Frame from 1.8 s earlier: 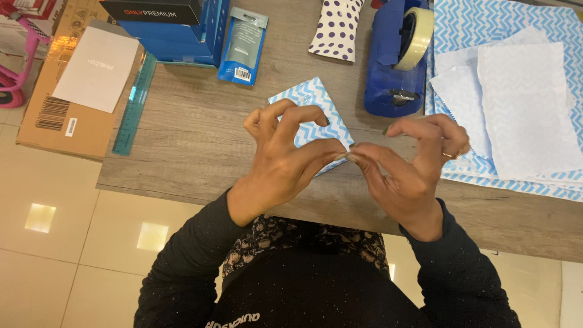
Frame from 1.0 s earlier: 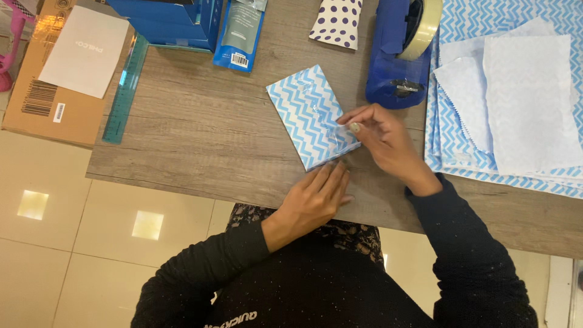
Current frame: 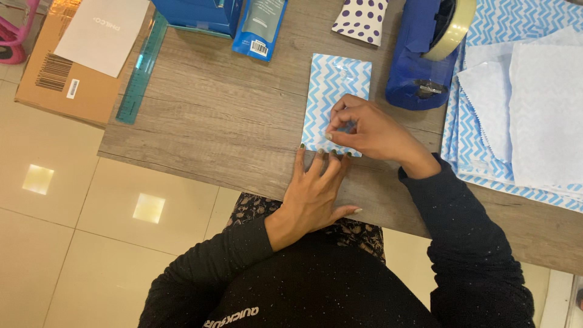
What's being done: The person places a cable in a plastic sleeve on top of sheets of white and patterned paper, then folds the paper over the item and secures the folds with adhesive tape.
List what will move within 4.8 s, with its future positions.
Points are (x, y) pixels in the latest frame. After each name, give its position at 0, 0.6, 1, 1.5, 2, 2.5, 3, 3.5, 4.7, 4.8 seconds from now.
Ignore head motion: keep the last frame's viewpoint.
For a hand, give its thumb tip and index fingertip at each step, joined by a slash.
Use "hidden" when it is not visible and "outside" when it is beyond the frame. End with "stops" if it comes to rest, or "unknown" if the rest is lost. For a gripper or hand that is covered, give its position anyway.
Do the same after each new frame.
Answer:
blue zigzag paper package: (336, 104) (336, 92) (336, 90) (336, 89) (334, 104) (333, 104) (334, 106) (333, 109) (305, 131) (294, 127)
clear adhesive tape strip: (326, 133) (311, 141) (308, 140) (311, 140) (315, 144) (311, 144) hidden hidden hidden hidden
left hand: (358, 210)/(346, 156) (356, 208)/(342, 159) (357, 207)/(342, 158) (356, 207)/(342, 157) (356, 206)/(343, 157) (354, 205)/(343, 157) (353, 206)/(343, 159) (314, 70)/(310, 54) (261, 126)/(273, 101) (255, 133)/(265, 118)
right hand: (328, 134)/(330, 136) (315, 132)/(319, 134) (311, 134)/(317, 133) (312, 140)/(314, 139) (312, 142)/(312, 116) (308, 144)/(311, 125) (349, 104)/(357, 86) (339, 135)/(360, 116) (337, 151)/(342, 117) (336, 139)/(339, 112)

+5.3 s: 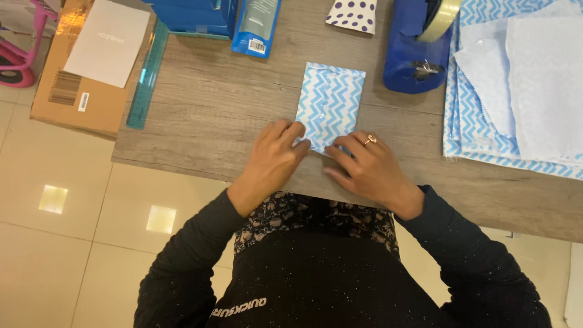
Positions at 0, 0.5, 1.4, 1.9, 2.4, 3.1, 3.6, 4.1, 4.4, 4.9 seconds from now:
blue zigzag paper package: (329, 108) (327, 107) (327, 106) (328, 104) (332, 103) (333, 102) (336, 101) (332, 96) (335, 97) (340, 99)
left hand: (304, 149)/(307, 144) (309, 151)/(315, 151) (313, 150)/(317, 145) (313, 143)/(320, 142) (315, 148)/(320, 147) (314, 158)/(315, 146) (323, 157)/(316, 150) (335, 141)/(354, 105) (332, 151)/(400, 70) (343, 156)/(413, 75)
right hand: (325, 166)/(328, 151) (350, 146)/(342, 148) (346, 142)/(341, 145) (346, 137)/(341, 140) (344, 141)/(340, 142) (342, 167)/(331, 148) (352, 165)/(336, 148) (364, 158)/(345, 140) (371, 160)/(349, 140) (456, 55)/(443, 62)

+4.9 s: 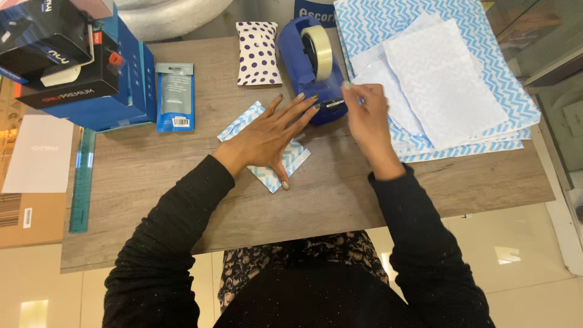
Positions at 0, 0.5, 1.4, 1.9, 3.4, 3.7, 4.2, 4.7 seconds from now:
clear adhesive tape strip: (338, 78) (338, 92) (335, 117) (287, 165) (292, 150) (284, 163) (291, 172) (257, 156)
left hand: (286, 196)/(319, 110) (288, 194)/(319, 111) (286, 192)/(320, 110) (284, 186)/(277, 173) (288, 161)/(283, 153) (285, 164)/(283, 161) (284, 172)/(289, 168) (266, 162)/(260, 146)
right hand: (346, 86)/(341, 92) (344, 103)/(342, 112) (335, 120)/(333, 127) (294, 164)/(294, 122) (297, 168)/(292, 150) (320, 149)/(306, 128) (297, 172)/(300, 160) (321, 158)/(326, 158)

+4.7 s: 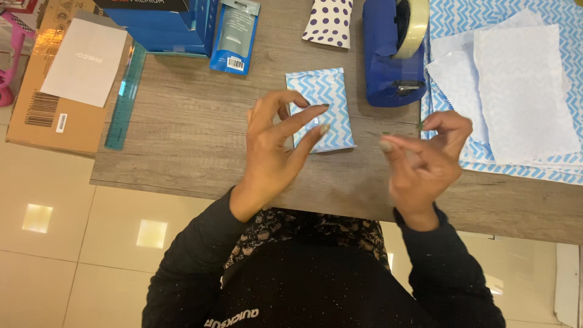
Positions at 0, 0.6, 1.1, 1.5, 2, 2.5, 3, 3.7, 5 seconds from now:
blue zigzag paper package: (321, 110) (318, 107) (316, 102) (309, 102) (309, 101) (311, 102) (311, 101) (317, 97) (328, 53)
clear adhesive tape strip: (320, 119) (320, 145) (318, 138) (327, 134) (333, 132) hidden hidden hidden hidden
left hand: (326, 128)/(327, 109) (312, 148)/(316, 142) (312, 148)/(318, 144) (316, 158)/(318, 143) (319, 160)/(318, 142) (320, 159)/(321, 141) (322, 158)/(321, 142) (315, 159)/(309, 91) (315, 90)/(311, 14)
right hand: (384, 139)/(387, 141) (340, 143)/(346, 100) (330, 141)/(343, 93) (359, 146)/(331, 124) (360, 148)/(337, 126) (349, 154)/(353, 121) (333, 151)/(352, 123) (368, 115)/(346, 107) (339, 118)/(338, 104)

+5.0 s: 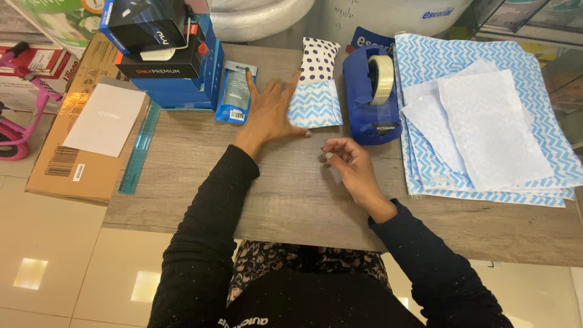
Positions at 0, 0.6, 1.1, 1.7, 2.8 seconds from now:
blue zigzag paper package: (315, 103) (322, 118) (294, 64) (323, 62) (291, 64)
left hand: (306, 134)/(299, 73) (303, 97)/(309, 94) (270, 56)/(275, 59) (342, 69)/(299, 23) (309, 72)/(277, 34)
right hand: (328, 156)/(327, 144) (319, 130)/(319, 115) (390, 122)/(394, 115) (365, 142)/(385, 119) (357, 146)/(376, 134)

